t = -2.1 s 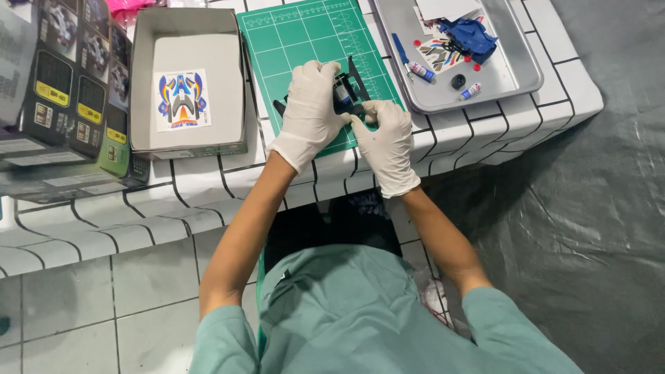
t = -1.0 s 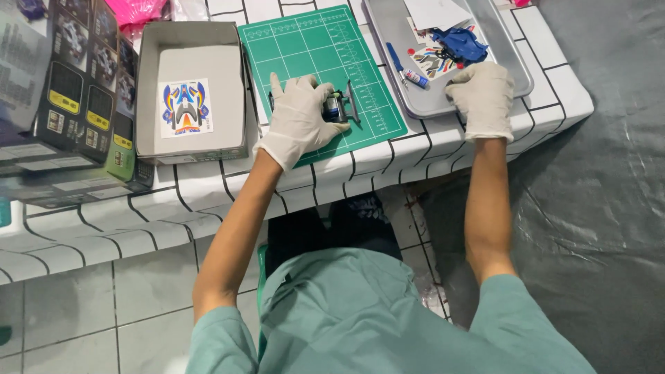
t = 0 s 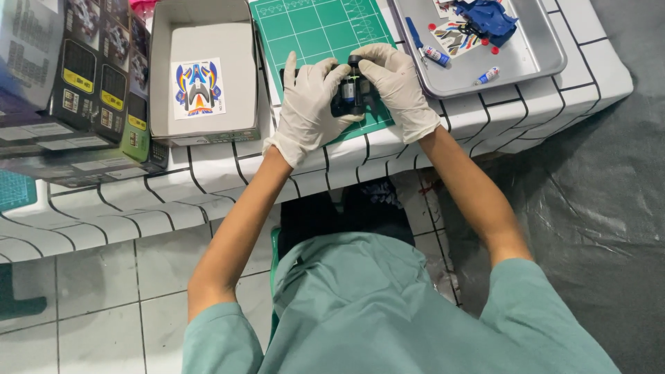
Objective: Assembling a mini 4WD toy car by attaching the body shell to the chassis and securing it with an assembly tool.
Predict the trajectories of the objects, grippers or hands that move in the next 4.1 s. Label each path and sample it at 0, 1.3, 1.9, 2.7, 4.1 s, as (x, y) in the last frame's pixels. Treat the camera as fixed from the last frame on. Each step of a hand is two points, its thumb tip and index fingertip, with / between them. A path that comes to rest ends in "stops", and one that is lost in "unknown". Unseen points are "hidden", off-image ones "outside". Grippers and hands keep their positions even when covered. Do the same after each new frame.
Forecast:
blue car body shell: (488, 20) (488, 20) (488, 20) (487, 13) outside
left hand: (364, 118)/(346, 65) (361, 116)/(323, 69) (365, 120)/(325, 73) (350, 102)/(301, 45) (339, 112)/(304, 61)
right hand: (358, 61)/(354, 57) (355, 126)/(353, 49) (363, 114)/(351, 58) (493, 23)/(494, 0) outside

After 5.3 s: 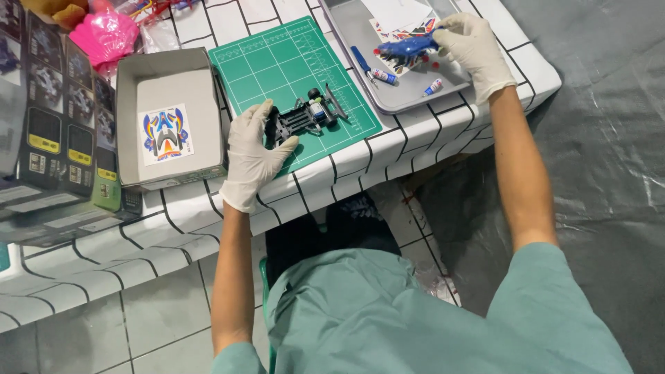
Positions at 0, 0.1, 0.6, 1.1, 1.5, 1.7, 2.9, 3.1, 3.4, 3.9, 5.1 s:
black toy car chassis: (300, 118) (298, 119) (293, 122) (290, 123) (290, 123) (291, 123) (285, 136) stops
blue car body shell: (409, 47) (402, 53) (400, 61) (389, 63) (387, 60) (388, 57) (299, 126) (321, 162) (331, 187) (333, 199) (336, 208)
left hand: (298, 139)/(270, 101) (297, 138)/(270, 102) (297, 138)/(271, 103) (297, 138)/(270, 102) (297, 138)/(270, 102) (297, 138)/(270, 102) (302, 122)/(293, 106) (324, 161)/(322, 138) (330, 188)/(329, 164) (331, 197)/(334, 176) (331, 206)/(340, 190)
right hand: (436, 38)/(435, 30) (425, 45)/(429, 33) (433, 32)/(426, 30) (407, 69)/(413, 69) (409, 68)/(405, 66) (410, 59)/(408, 55) (351, 98)/(349, 88) (348, 116)/(347, 108) (336, 146)/(336, 138) (344, 161)/(327, 153) (341, 172)/(342, 169)

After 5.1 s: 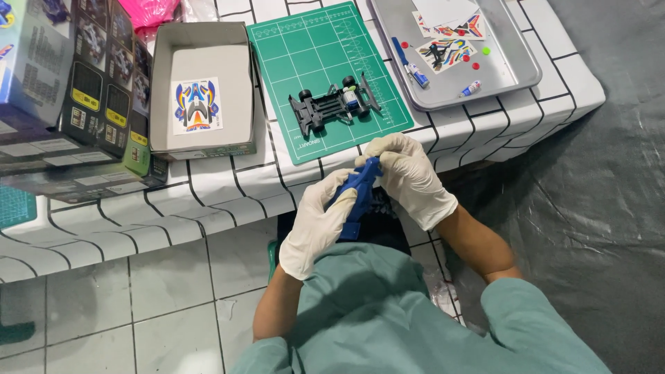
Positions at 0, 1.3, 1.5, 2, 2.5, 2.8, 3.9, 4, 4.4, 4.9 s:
blue car body shell: (359, 194) (370, 220) (369, 220) (370, 216) (367, 214) (369, 221) (374, 226) (374, 226) (375, 229) (372, 220)
left hand: (356, 191)/(368, 176) (377, 220)/(384, 208) (372, 218)/(381, 207) (371, 214)/(380, 202) (369, 214)/(376, 201) (376, 221)/(384, 212) (385, 224)/(387, 211) (384, 223)/(388, 209) (377, 227)/(382, 213) (369, 224)/(378, 205)
right hand: (371, 158)/(372, 155) (399, 199)/(373, 178) (394, 197)/(373, 174) (387, 172)/(387, 162) (392, 176)/(384, 173) (401, 192)/(379, 170) (399, 204)/(379, 165) (398, 205)/(377, 167) (396, 210)/(386, 178) (393, 215)/(388, 165)

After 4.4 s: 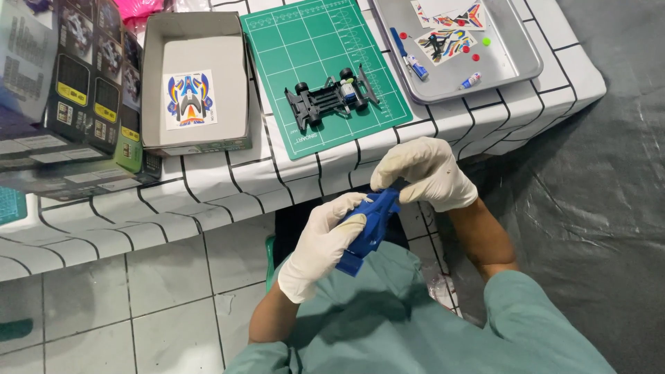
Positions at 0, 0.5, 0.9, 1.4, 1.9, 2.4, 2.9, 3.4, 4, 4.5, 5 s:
black toy car chassis: (327, 100) (327, 100) (327, 100) (327, 100) (327, 100) (327, 100) (304, 102) (308, 102) (309, 102) (317, 99) (343, 56)
blue car body shell: (372, 222) (370, 213) (380, 215) (376, 215) (365, 195) (341, 121) (324, 77) (313, 83) (315, 85) (332, 76) (351, 59)
small black wheel: (346, 74) (346, 74) (346, 74) (346, 74) (346, 74) (346, 74) hidden hidden hidden hidden (337, 51)
left hand: (375, 220)/(380, 206) (366, 218)/(375, 198) (354, 216)/(378, 199) (361, 222)/(382, 201) (363, 189)/(363, 170) (363, 125)/(353, 117) (319, 117)/(284, 95) (317, 117)/(289, 97) (317, 118)/(288, 95) (327, 121)/(294, 87) (354, 83)/(313, 27)
right hand: (394, 203)/(383, 171) (390, 209)/(385, 158) (382, 216)/(379, 192) (385, 213)/(394, 202) (376, 177)/(370, 142) (364, 145)/(371, 117) (366, 83)/(350, 57) (352, 81)/(337, 67) (355, 91)/(338, 73) (346, 66)/(361, 43) (350, 69)/outside

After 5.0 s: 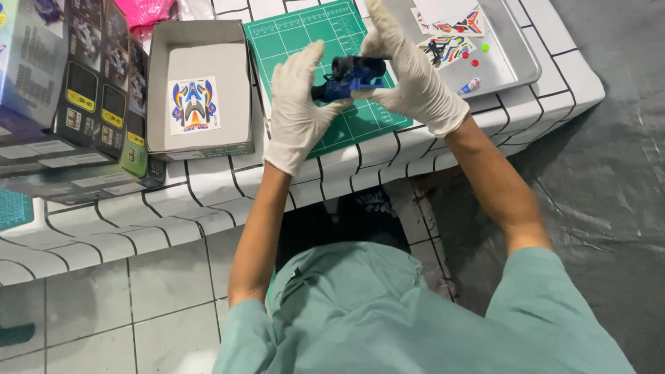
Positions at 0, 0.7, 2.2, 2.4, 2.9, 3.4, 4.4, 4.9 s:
black toy car chassis: (345, 73) (331, 63) (305, 66) (307, 64) (310, 67) (308, 66) (314, 63) (317, 69)
blue car body shell: (351, 83) (337, 77) (425, 37) (470, 64) (457, 74) stops
small black wheel: (339, 66) hidden (283, 45) (282, 46) (285, 46) (282, 44) (292, 46) (292, 45)
small thin black plastic part: (432, 53) (432, 53) (432, 53) (432, 53) (434, 49) (376, 44) (343, 59) (328, 66)
left hand: (355, 97)/(316, 44) (341, 81)/(330, 65) (264, 53)/(326, 50) (264, 51)/(331, 51) (275, 47)/(328, 46) (270, 45)/(332, 49) (321, 71)/(332, 63) (322, 68)/(320, 55)
right hand: (352, 83)/(373, 8) outside outside/(494, 2) (512, 32)/(507, 34) (439, 51)/(443, 55) (384, 47)/(387, 46) (318, 81)/(312, 72) (336, 62)/(336, 61)

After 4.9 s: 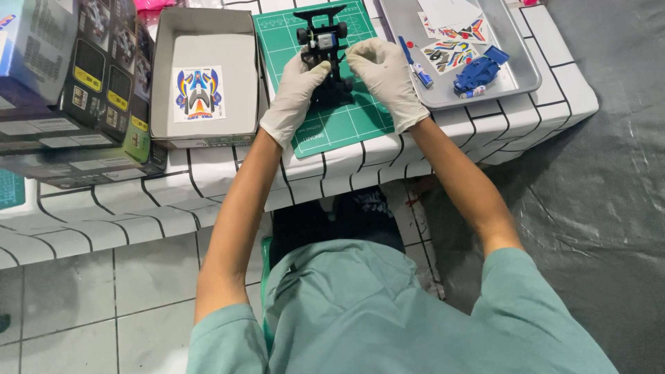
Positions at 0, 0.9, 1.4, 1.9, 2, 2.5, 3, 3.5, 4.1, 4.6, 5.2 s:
black toy car chassis: (327, 62) (336, 71) (331, 65) (331, 65) (331, 66) (336, 71) stops
small black wheel: (302, 36) (315, 44) (313, 40) (313, 42) (311, 43) (315, 42) (316, 43) (318, 44) stops
left hand: (331, 62)/(329, 49) (320, 70)/(332, 55) (318, 62)/(326, 53) (321, 59)/(328, 49) (322, 61)/(326, 49) (324, 60)/(325, 36) (329, 57)/(328, 38) (329, 59)/(328, 39) (329, 59)/(329, 40) (326, 62)/(333, 47) (328, 67)/(328, 61)
right hand: (346, 57)/(346, 56) (350, 65)/(354, 63) (325, 96)/(329, 84) (315, 100)/(312, 91) (316, 107)/(314, 102) (357, 63)/(343, 55) (350, 69)/(342, 59) (348, 71)/(346, 73) (344, 75)/(340, 69) (347, 78)/(342, 70) (342, 82)/(335, 78)

